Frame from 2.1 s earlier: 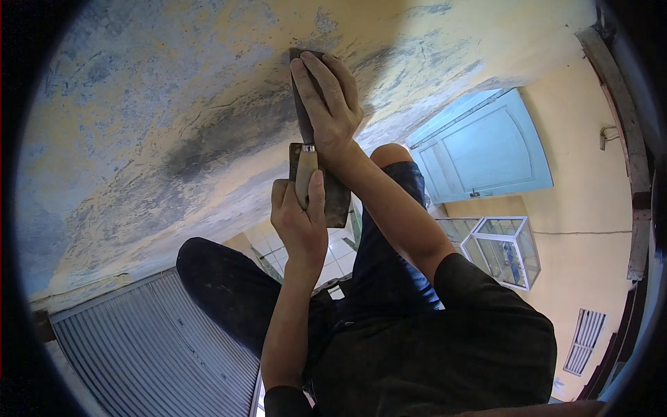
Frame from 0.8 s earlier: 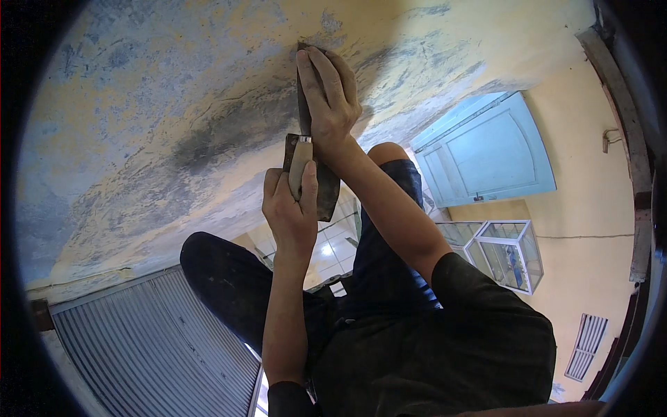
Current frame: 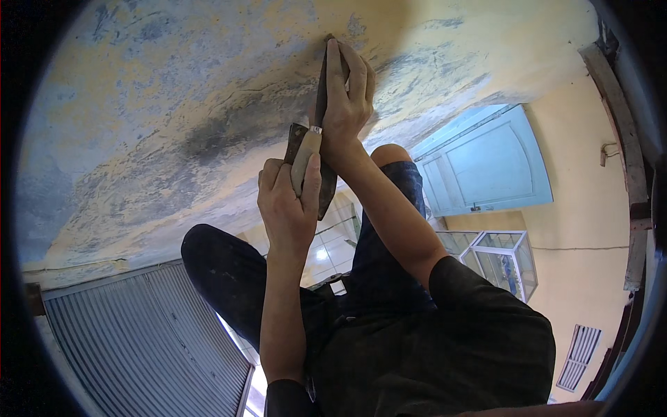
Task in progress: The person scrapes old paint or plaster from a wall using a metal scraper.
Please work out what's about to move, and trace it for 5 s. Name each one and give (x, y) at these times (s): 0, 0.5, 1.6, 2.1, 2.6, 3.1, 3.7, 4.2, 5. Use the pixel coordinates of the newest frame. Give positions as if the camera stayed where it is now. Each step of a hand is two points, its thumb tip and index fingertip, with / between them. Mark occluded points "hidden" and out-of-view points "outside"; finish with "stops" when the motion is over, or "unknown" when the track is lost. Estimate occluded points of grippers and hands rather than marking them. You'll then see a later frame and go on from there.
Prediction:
metal scraper with wooden handle: (318, 117) (337, 121) (330, 118) (328, 116) (326, 114) (326, 112) (357, 113) (338, 117) (332, 113)
worn dark sandpaper sheet: (321, 175) (340, 181) (338, 176) (334, 175) (332, 171) (328, 173) (353, 167) (352, 176) (343, 170)
left hand: (312, 162)/(301, 170) (331, 163)/(321, 173) (328, 163)/(321, 170) (327, 160)/(319, 171) (321, 156)/(312, 164) (319, 153)/(309, 164) (348, 159)/(334, 164) (344, 165)/(335, 170) (333, 157)/(323, 167)
right hand: (321, 75)/(330, 43) (344, 81)/(353, 52) (328, 78)/(336, 51) (327, 74)/(333, 50) (327, 75)/(334, 48) (328, 71)/(338, 42) (366, 76)/(373, 50) (329, 79)/(330, 53) (326, 75)/(330, 46)

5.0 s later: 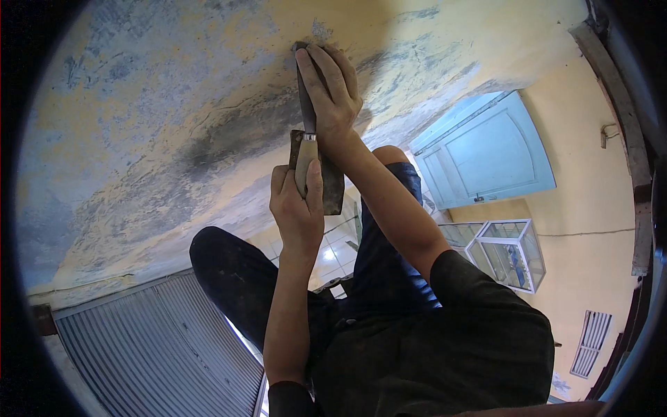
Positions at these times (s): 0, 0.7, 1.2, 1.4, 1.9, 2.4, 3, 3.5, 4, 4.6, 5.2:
metal scraper with wooden handle: (310, 122) (308, 90) (333, 126) (349, 124) (337, 132) (314, 167) (338, 127) (331, 125) (333, 124) (332, 120) (330, 116)
worn dark sandpaper sheet: (327, 177) (308, 148) (354, 199) (361, 187) (321, 165) (281, 151) (255, 180) (254, 185) (253, 183) (254, 176) (245, 174)
left hand: (315, 165)/(308, 176) (295, 136)/(279, 148) (347, 171)/(338, 185) (355, 170)/(346, 181) (306, 146)/(308, 154) (245, 133)/(262, 144) (250, 176)/(246, 167) (242, 178)/(241, 172) (242, 177)/(240, 172) (247, 168)/(243, 166) (236, 167)/(234, 164)
right hand: (300, 83)/(299, 55) (323, 43)/(334, 11) (363, 79)/(369, 68) (380, 83)/(356, 99) (351, 131)/(349, 139) (325, 178)/(319, 173) (347, 143)/(348, 112) (336, 144)/(341, 110) (335, 139)/(341, 107) (334, 135)/(343, 104) (332, 133)/(337, 101)

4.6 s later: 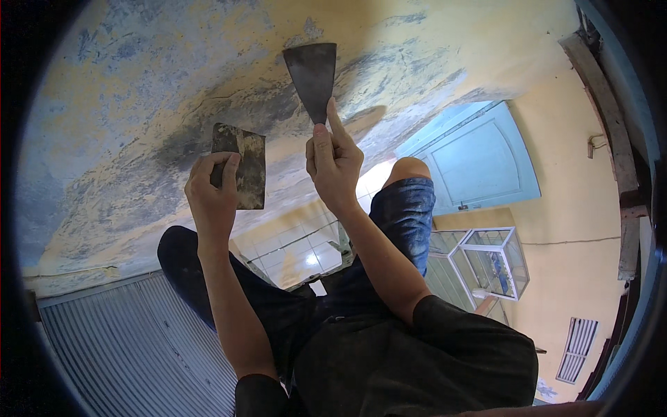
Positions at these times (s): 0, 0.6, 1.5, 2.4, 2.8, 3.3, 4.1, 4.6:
right hand: (319, 129)/(329, 101) (316, 127)/(324, 98) (313, 130)/(318, 104) (317, 126)/(322, 99) (312, 132)/(318, 106) (311, 129)/(320, 102) (311, 136)/(318, 108) (308, 136)/(315, 109)

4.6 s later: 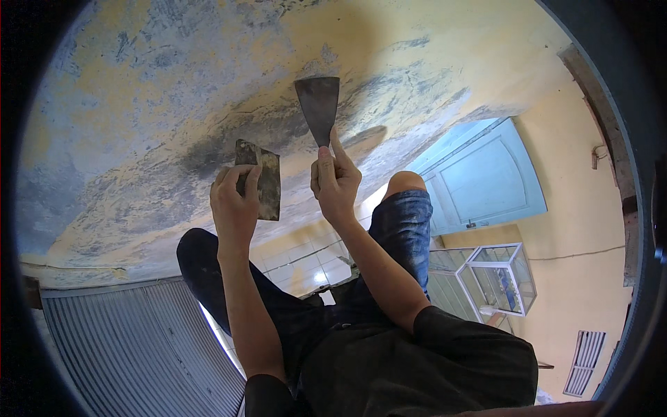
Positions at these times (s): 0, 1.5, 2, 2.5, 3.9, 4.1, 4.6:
worn dark sandpaper sheet: (260, 180) (276, 331) outside outside outside (270, 330) (266, 322)
left hand: (255, 171)/(251, 171) (271, 304)/(263, 295) outside outside (298, 267)/(284, 262) (260, 302)/(226, 285) (263, 306)/(243, 297)

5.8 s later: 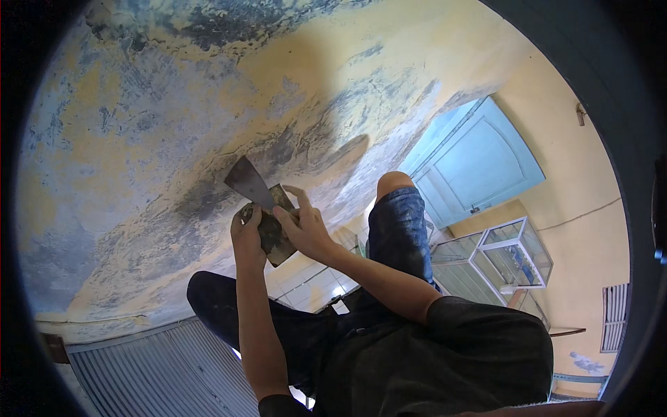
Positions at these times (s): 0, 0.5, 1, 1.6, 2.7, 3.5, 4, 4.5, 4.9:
metal scraper with wooden handle: (267, 201) (261, 217) (269, 223) (217, 221) (195, 234) (211, 220) (227, 221) (220, 233) (224, 230)
worn dark sandpaper sheet: (273, 228) (265, 249) (273, 256) (331, 157) (323, 85) (302, 98) (312, 151) (288, 121) (279, 118)
left hand: (257, 205)/(257, 202) (255, 208)/(250, 208) (268, 216)/(254, 209) (212, 223)/(212, 226) (184, 233)/(191, 233) (200, 217)/(206, 219) (216, 215)/(223, 220) (208, 228)/(216, 230) (212, 225)/(219, 228)
right hand: (278, 211)/(286, 187) (274, 223)/(289, 199) (277, 236)/(267, 238) (335, 146)/(338, 139) (322, 92)/(320, 77) (316, 108)/(296, 94) (340, 142)/(336, 131) (312, 114)/(309, 93) (292, 126)/(298, 95)

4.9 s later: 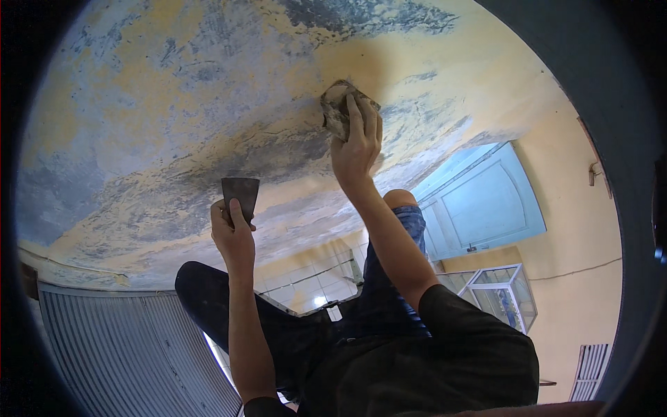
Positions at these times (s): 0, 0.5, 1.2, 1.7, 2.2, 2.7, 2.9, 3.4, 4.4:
worn dark sandpaper sheet: (348, 112) (359, 111) (334, 126) (344, 120) (369, 118) (373, 115) (344, 117) (380, 112) (331, 119)
right hand: (337, 125)/(352, 97) (350, 129)/(355, 95) (327, 129)/(326, 116) (329, 128)/(325, 117) (354, 121)/(354, 111) (354, 113)/(358, 96) (331, 124)/(323, 111) (360, 110)/(362, 96) (317, 133)/(310, 113)

